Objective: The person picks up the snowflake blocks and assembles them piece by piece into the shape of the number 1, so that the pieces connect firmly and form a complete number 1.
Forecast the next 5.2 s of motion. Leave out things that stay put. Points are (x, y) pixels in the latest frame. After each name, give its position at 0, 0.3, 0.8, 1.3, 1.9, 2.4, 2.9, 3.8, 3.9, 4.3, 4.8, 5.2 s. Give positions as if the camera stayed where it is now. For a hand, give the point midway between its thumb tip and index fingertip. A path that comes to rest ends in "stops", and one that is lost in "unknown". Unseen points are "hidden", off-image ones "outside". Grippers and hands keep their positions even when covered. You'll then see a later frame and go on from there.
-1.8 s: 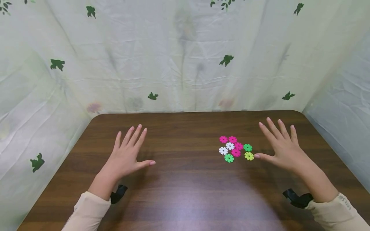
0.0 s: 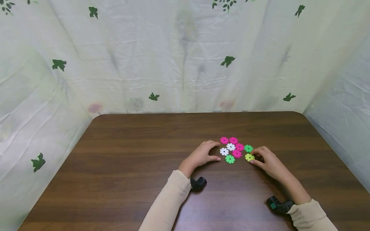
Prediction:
white snowflake block: (224, 151) (224, 152) (223, 149) (216, 144) (211, 149) (212, 151) (208, 152) (197, 146) (197, 146) (199, 148) (201, 148) (203, 149)
yellow snowflake block: (250, 157) (250, 157) (249, 155) (233, 146) (220, 148) (218, 149) (215, 150) (205, 142) (205, 142) (207, 146) (209, 148) (210, 149)
pink snowflake block: (237, 153) (237, 153) (237, 153) (237, 153) hidden hidden hidden (237, 153) (236, 152) (225, 143) (219, 146) (219, 147)
left hand: (215, 151) (219, 151) (218, 149) (211, 146) (207, 151) (209, 152) (210, 151) (204, 142) (204, 141) (208, 147) (209, 148) (210, 150)
right hand: (245, 158) (245, 157) (244, 154) (228, 147) (215, 150) (214, 152) (214, 149) (230, 153) (229, 151) (219, 143) (214, 148) (214, 150)

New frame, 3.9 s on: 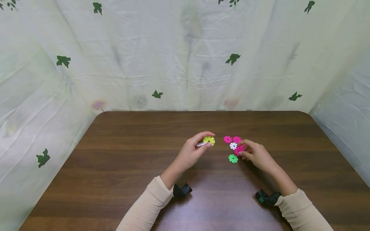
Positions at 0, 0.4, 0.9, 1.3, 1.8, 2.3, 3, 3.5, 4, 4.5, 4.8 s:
white snowflake block: (201, 145) (203, 148) (205, 147) (206, 148) (208, 149) (205, 150) (201, 153) (201, 153) (201, 152) (201, 153) (203, 155)
yellow snowflake block: (209, 141) (211, 145) (213, 147) (214, 148) (215, 150) (213, 151) (207, 149) stops
pink snowflake block: (239, 151) (229, 142) (223, 146) (223, 147) (223, 148) (221, 150) (215, 149) (214, 147) (213, 148) (214, 148) (215, 150)
green snowflake block: (233, 158) (233, 158) (233, 158) (233, 158) (233, 158) (233, 158) (233, 158) (235, 157) (229, 145) (225, 146) (223, 148)
left hand: (208, 140) (212, 146) (213, 147) (214, 149) (216, 151) (215, 151) (210, 149) (210, 148) (209, 149) (209, 150) (211, 151)
right hand: (233, 150) (223, 143) (218, 147) (218, 149) (217, 151) (217, 151) (224, 151) (227, 157) (223, 147) (220, 149) (219, 150)

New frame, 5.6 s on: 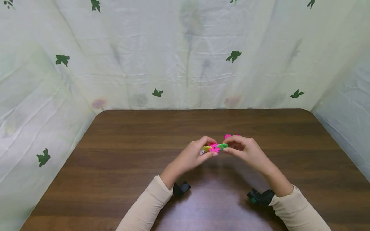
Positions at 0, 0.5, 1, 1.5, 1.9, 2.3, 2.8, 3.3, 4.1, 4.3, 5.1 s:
pink snowflake block: (214, 148) (212, 151) (209, 148) (207, 148) (206, 148) (207, 150) (209, 153) (206, 150) (200, 149) stops
green snowflake block: (223, 146) (221, 149) (215, 146) (214, 147) (214, 147) (215, 148) (217, 152) (214, 149) (204, 145) stops
green snowflake block: (254, 146) (254, 146) (254, 146) (253, 147) (252, 145) (237, 143) (225, 150) (222, 147) (213, 144) stops
right hand: (219, 150) (218, 149) (228, 140) (246, 145) (245, 144) (232, 145) (220, 154) (218, 149) (228, 140) (229, 143) (223, 144)

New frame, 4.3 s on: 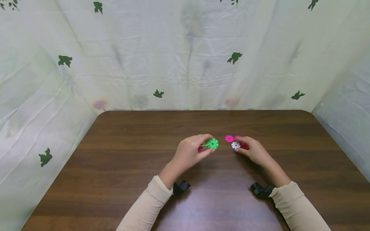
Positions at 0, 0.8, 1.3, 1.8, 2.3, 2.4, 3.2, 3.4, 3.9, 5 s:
green snowflake block: (205, 146) (206, 147) (208, 150) (211, 152) (207, 155) (206, 154) (202, 150) (202, 151) (206, 154) hidden
green snowflake block: (213, 144) (214, 146) (216, 149) (218, 151) (212, 153) (211, 151) (206, 147) (208, 147) (211, 151) (209, 155)
white snowflake block: (235, 146) (229, 144) (225, 147) (224, 150) (219, 152) (218, 150) (214, 145) (215, 146) (218, 149) (214, 153)
pink snowflake block: (245, 146) hidden hidden hidden hidden hidden (248, 149) (241, 146) (228, 149) (220, 152)
left hand: (208, 144) (210, 146) (212, 150) (213, 150) (215, 152) (214, 150) (210, 145) (210, 146) (214, 150) (216, 152)
right hand: (229, 144) (224, 145) (220, 150) (219, 151) (217, 149) (220, 146) (241, 149) (235, 145) (223, 151) (216, 151)

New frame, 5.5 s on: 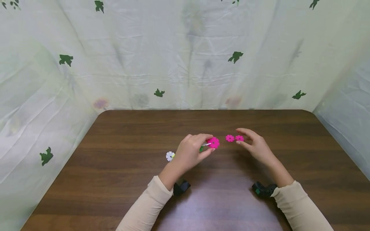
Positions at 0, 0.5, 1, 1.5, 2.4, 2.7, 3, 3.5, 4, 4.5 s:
white snowflake block: (170, 156) (170, 156) (171, 156) (173, 158) (172, 154) (167, 163) (165, 161) (165, 160) (166, 165) (175, 169)
pink snowflake block: (214, 143) (214, 142) (214, 143) (217, 147) (214, 149) (211, 151) (207, 147) (207, 147) (206, 145) (209, 148)
pink snowflake block: (239, 138) (242, 145) (237, 143) (227, 145) (222, 148) (219, 150) (215, 145) (215, 145) (214, 144) (216, 147)
pink snowflake block: (230, 138) (230, 138) (230, 138) (230, 138) (230, 138) (230, 138) (230, 138) (231, 141) (230, 138) (224, 143)
left hand: (208, 143) (208, 142) (209, 144) (212, 147) (216, 150) (214, 150) (210, 146) (210, 146) (210, 144) (212, 147)
right hand: (231, 137) (234, 144) (230, 143) (223, 147) (217, 150) (215, 148) (222, 138) (224, 141) (224, 139) (219, 145)

